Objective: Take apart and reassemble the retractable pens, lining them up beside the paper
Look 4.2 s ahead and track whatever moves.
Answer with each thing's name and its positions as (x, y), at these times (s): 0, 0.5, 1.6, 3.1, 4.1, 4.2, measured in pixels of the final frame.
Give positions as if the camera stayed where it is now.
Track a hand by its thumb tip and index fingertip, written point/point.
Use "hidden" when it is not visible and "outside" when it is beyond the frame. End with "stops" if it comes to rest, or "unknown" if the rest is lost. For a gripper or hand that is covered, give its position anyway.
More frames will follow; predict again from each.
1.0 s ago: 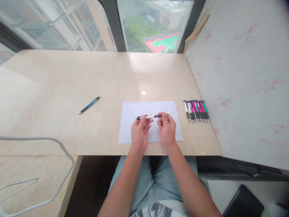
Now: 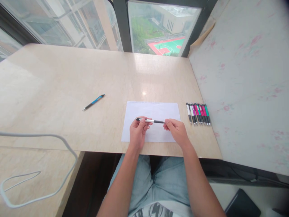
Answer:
black pen grip section: (159, 122) (159, 121) (161, 121) (173, 118) (170, 109) (170, 109)
right hand: (167, 120)/(164, 128) (166, 121)/(164, 127) (166, 122)/(165, 122) (183, 119)/(183, 118) (171, 113)/(174, 114) (171, 113)/(174, 114)

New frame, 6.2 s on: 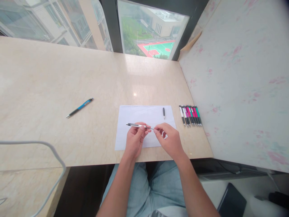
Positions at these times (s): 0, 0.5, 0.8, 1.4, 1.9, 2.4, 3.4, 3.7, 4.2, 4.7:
white pen barrel with black clip: (136, 125) (135, 126) (131, 125) (132, 125) (131, 125) (133, 125) (127, 126) (129, 126) (138, 126) (140, 125)
thin ink refill: (150, 128) (151, 128) (147, 127) (148, 126) (148, 126) (150, 127) (160, 113) stops
small metal pen spring: hidden hidden (157, 128) hidden hidden (161, 113) stops
left hand: (144, 126)/(145, 126) (144, 127)/(144, 125) (140, 125)/(139, 124) (140, 125)/(140, 124) (140, 125)/(140, 124) (141, 125)/(141, 125) (136, 125)/(137, 124) (137, 125)/(138, 125) (147, 128)/(144, 126) (147, 128)/(145, 126)
right hand: (157, 131)/(155, 132) (156, 130)/(154, 132) (161, 128)/(159, 132) (157, 122)/(157, 124) (162, 114)/(162, 115) (159, 121)/(157, 123) (162, 119)/(163, 123) (162, 120)/(165, 125) (167, 126)/(161, 126) (153, 128)/(152, 124)

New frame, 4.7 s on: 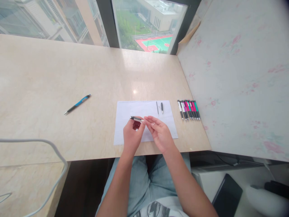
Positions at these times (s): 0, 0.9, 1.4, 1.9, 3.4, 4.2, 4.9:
white pen barrel with black clip: (138, 119) (129, 121) (136, 122) (141, 118) (147, 111) stops
left hand: (145, 122)/(143, 121) (140, 123)/(135, 119) (145, 126)/(141, 120) (143, 125)/(140, 114) (136, 125)/(137, 127) (135, 130)/(136, 130) (134, 130)/(136, 129)
right hand: (151, 123)/(150, 119) (158, 109)/(154, 110) (155, 110)/(153, 108) (171, 117)/(168, 117) (171, 123)/(168, 120) (170, 126)/(167, 123) (171, 125)/(167, 123)

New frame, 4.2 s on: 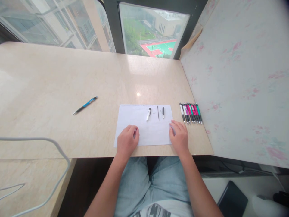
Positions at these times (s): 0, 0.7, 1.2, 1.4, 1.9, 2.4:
white pen barrel with black clip: (149, 114) (149, 114) (149, 114) (146, 115) (139, 117) (136, 117)
left hand: (137, 131)/(138, 131) (136, 131)/(138, 130) (150, 117)/(148, 111) (148, 115)/(150, 111) (142, 118)/(143, 117) (139, 117)/(140, 116)
right hand: (172, 128)/(169, 125) (172, 128)/(169, 125) (175, 128)/(171, 124) (175, 128)/(171, 123) (160, 115)/(157, 112) (154, 113)/(153, 116)

